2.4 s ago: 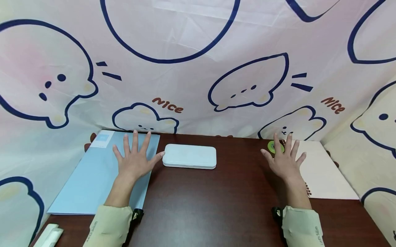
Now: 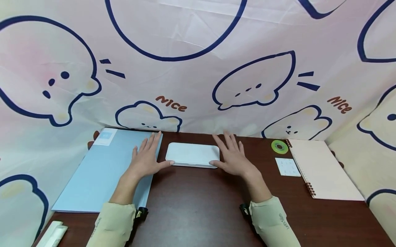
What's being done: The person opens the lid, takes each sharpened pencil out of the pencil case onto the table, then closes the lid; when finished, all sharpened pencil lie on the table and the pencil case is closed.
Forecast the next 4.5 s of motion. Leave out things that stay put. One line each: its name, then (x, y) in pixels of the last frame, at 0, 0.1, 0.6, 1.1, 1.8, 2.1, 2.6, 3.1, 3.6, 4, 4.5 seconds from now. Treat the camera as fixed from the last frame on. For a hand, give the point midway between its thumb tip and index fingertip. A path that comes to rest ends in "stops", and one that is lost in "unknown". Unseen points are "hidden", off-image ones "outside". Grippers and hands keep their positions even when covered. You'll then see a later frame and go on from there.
left hand: (163, 146) (162, 147) (164, 151) (164, 155) (167, 155) (167, 156) stops
right hand: (208, 148) (204, 149) (194, 157) (195, 158) (193, 156) (193, 158) (191, 158) (190, 159) (191, 158) (191, 157) (191, 152)

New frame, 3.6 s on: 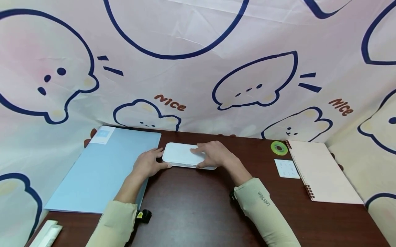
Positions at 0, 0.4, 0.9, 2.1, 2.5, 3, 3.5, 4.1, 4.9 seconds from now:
white hinged pencil case: (189, 156) (189, 156) (189, 154) (191, 148) stops
right hand: (189, 158) (189, 157) (190, 152) (196, 131) (198, 127) (200, 124) (200, 125) (211, 125) (207, 134)

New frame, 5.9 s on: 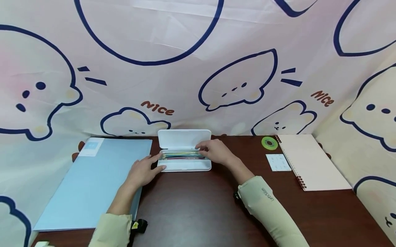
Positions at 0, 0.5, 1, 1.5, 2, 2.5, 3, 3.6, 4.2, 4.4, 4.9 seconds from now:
teal sharpened pencil: hidden hidden hidden hidden (185, 155) (187, 153) (196, 150) (220, 145) (236, 146) (237, 150) (238, 153)
right hand: (193, 151) (193, 154) (191, 157) (194, 157) (190, 157) (193, 152) (206, 148) (228, 146) (241, 147) (242, 151) (244, 154)

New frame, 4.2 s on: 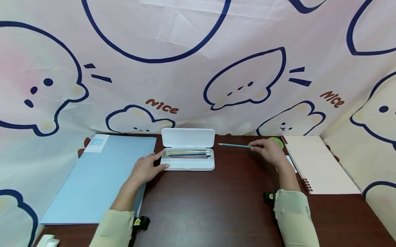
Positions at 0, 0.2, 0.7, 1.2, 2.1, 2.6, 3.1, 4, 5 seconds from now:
teal sharpened pencil: (241, 146) (241, 150) (243, 153) stops
right hand: (246, 147) (247, 151) (248, 154) (247, 153) (247, 154) (245, 154) (241, 153) (217, 149) (196, 153)

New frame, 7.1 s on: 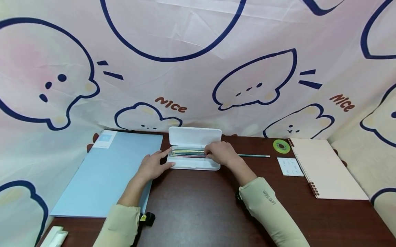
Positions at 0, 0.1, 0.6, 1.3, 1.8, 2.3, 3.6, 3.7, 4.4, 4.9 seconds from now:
pink sharpened pencil: (194, 156) (194, 155) (196, 153) (211, 145) (228, 147) (239, 149) (251, 156) (250, 156) (248, 158) (248, 159)
right hand: (202, 157) (202, 156) (202, 155) (218, 148) (234, 149) (245, 151) (258, 157) (257, 158) stops

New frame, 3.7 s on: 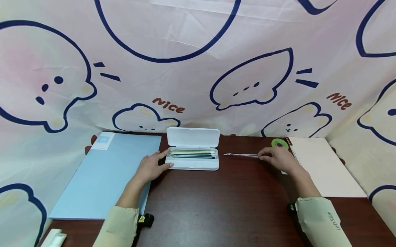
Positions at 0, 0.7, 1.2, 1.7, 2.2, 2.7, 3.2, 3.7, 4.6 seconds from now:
right hand: (255, 157) (253, 158) (252, 158) (251, 158) (251, 158) (252, 155) (246, 153) (235, 152) (216, 151)

